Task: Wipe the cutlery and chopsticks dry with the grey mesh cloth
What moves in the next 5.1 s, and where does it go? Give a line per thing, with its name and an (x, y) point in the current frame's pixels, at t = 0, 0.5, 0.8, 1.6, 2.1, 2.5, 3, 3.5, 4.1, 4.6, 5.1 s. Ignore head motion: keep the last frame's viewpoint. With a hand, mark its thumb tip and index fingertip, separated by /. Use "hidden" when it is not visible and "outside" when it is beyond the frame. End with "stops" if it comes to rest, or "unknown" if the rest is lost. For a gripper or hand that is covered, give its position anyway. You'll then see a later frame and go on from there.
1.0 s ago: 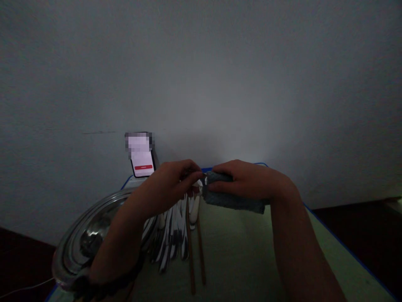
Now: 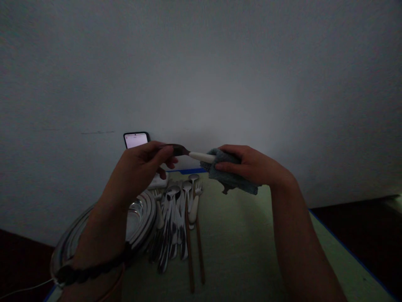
grey mesh cloth: (231, 174) (225, 177) (219, 178) (219, 182) (219, 145) (216, 148) (208, 157) (219, 180) (218, 156) (215, 158) (217, 164)
white-handled fork: (192, 154) (204, 161) (200, 155) (189, 150) (193, 149) (202, 157) (201, 165) (198, 179) (203, 162) (201, 164) (201, 168)
left hand: (175, 150)/(178, 154) (194, 161)/(192, 165) (200, 159)/(199, 162) (194, 146)/(202, 155) (193, 146)/(198, 161) (206, 161)/(203, 176) (207, 172)/(204, 186) (202, 181)/(198, 194) (209, 167)/(200, 184) (207, 168)/(203, 180) (208, 171)/(200, 187)
right hand: (217, 167)/(214, 164) (212, 172)/(214, 173) (201, 167)/(206, 172) (205, 164)/(206, 175) (239, 125)/(219, 135) (229, 126)/(212, 137) (204, 149)/(204, 153) (210, 181)/(206, 175) (211, 144)/(207, 144) (212, 155)/(209, 145) (215, 156)/(209, 157)

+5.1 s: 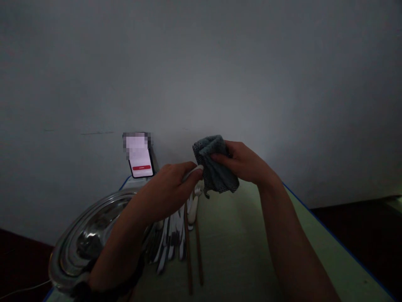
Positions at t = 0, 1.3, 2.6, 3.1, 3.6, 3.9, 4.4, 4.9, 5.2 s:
grey mesh cloth: (215, 164) (216, 168) (216, 171) (215, 170) (223, 202) (219, 189) (217, 183) (222, 180) (223, 167)
white-handled fork: (199, 169) (201, 172) (199, 173) (199, 170) (185, 181) (187, 180) (183, 173) (186, 176) (184, 170)
left hand: (206, 172)/(198, 187) (207, 175)/(201, 191) (204, 176)/(202, 187) (203, 172)/(197, 188) (197, 183)/(190, 190) (199, 181)/(195, 186) (197, 174)/(191, 179) (191, 179)/(186, 185) (187, 181)/(194, 175)
right hand: (213, 156)/(208, 158) (211, 162)/(205, 161) (211, 167)/(202, 162) (207, 155)/(215, 165) (218, 191)/(205, 193) (209, 180)/(208, 182) (208, 167)/(198, 171) (218, 170)/(210, 173) (218, 153)/(212, 159)

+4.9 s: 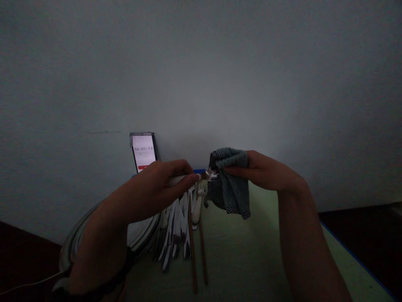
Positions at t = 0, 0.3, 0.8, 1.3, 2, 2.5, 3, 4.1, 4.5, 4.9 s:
grey mesh cloth: (229, 182) (230, 169) (231, 170) (221, 168) (228, 191) (232, 200) (232, 200) (236, 199) (240, 196) (240, 196)
white-handled fork: (193, 177) (191, 171) (187, 178) (200, 180) (206, 164) (205, 180) hidden (208, 178) (212, 180) (211, 180)
left hand: (199, 180)/(193, 186) (195, 181)/(201, 176) (196, 170)/(195, 173) (199, 169)/(194, 178) (203, 160)/(196, 169) (205, 182)/(199, 197) (209, 183)/(202, 200) (210, 187)/(207, 195) (203, 182)/(203, 189) (201, 184)/(202, 183)
right hand: (225, 172)/(217, 174) (226, 156)/(219, 161) (226, 152)/(222, 148) (224, 152)/(214, 154) (213, 180)/(207, 185) (216, 189)/(213, 194) (213, 188)/(214, 193) (218, 189)/(216, 194) (221, 185)/(219, 191) (220, 184)/(220, 190)

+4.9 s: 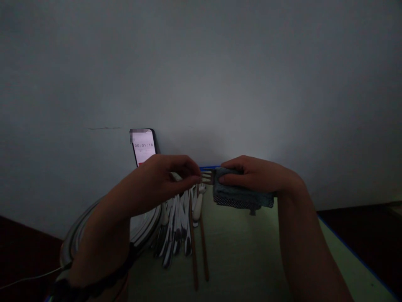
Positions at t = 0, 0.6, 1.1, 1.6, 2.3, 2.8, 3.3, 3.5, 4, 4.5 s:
grey mesh cloth: (239, 193) (240, 192) (240, 192) (240, 191) (242, 197) (242, 199) (235, 200) (238, 195) (237, 200) (238, 191)
white-handled fork: (210, 177) (211, 176) (212, 173) (211, 173) (212, 183) (212, 184) (207, 178) (205, 175) (205, 176) (200, 173)
left hand: (200, 180)/(201, 180) (199, 182)/(201, 180) (202, 180)/(200, 177) (203, 178)/(206, 165) (203, 189)/(208, 176) (201, 186)/(208, 180) (212, 182)/(198, 201) (198, 173)/(190, 185) (207, 180)/(194, 194) (189, 168)/(185, 181)
right hand: (220, 182)/(219, 187) (221, 180)/(220, 186) (221, 179)/(220, 185) (220, 179)/(220, 185) (222, 187)/(219, 192) (222, 190)/(220, 195) (211, 191)/(215, 193) (218, 188)/(216, 191) (215, 188)/(219, 194) (222, 184)/(218, 187)

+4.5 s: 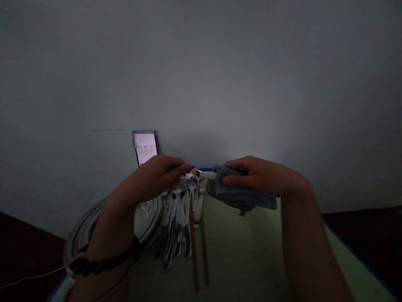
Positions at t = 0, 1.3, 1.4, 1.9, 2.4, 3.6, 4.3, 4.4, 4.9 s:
grey mesh cloth: (240, 192) (230, 186) (232, 186) (225, 160) (219, 145) (216, 156) (225, 167) (218, 162) (235, 143)
white-handled fork: (202, 174) (189, 155) (189, 156) (185, 143) (202, 153) (203, 164) (208, 174) (206, 170) (215, 162)
left hand: (192, 169)/(187, 182) (201, 166)/(199, 155) (206, 173)/(204, 158) (190, 141)/(199, 150) (208, 158)/(202, 172) (208, 171)/(205, 179) (210, 178)/(206, 194) (209, 177)/(205, 190) (214, 164)/(215, 178)
right hand: (224, 186)/(220, 188) (216, 171)/(212, 174) (213, 170)/(212, 176) (228, 135)/(216, 146) (233, 122)/(211, 132) (215, 136)/(213, 147) (214, 144)/(223, 164) (215, 136)/(217, 157) (258, 122)/(229, 123)

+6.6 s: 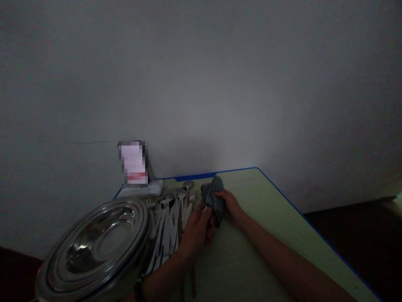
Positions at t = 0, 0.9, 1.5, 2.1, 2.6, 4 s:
grey mesh cloth: (214, 199) (216, 193) (215, 193) (215, 193) (225, 192) hidden
white-handled fork: (206, 210) (211, 205) (214, 210) (214, 210) (215, 201) (212, 197)
left hand: (213, 206)/(212, 211) (215, 209)/(216, 219) (220, 218)/(219, 227) (219, 216)/(217, 227) (216, 211)/(216, 223) (213, 209)/(215, 222)
right hand: (215, 192)/(213, 192) (217, 181)/(210, 189) (216, 182)/(209, 192) (213, 186)/(211, 189) (223, 178)/(214, 183) unknown

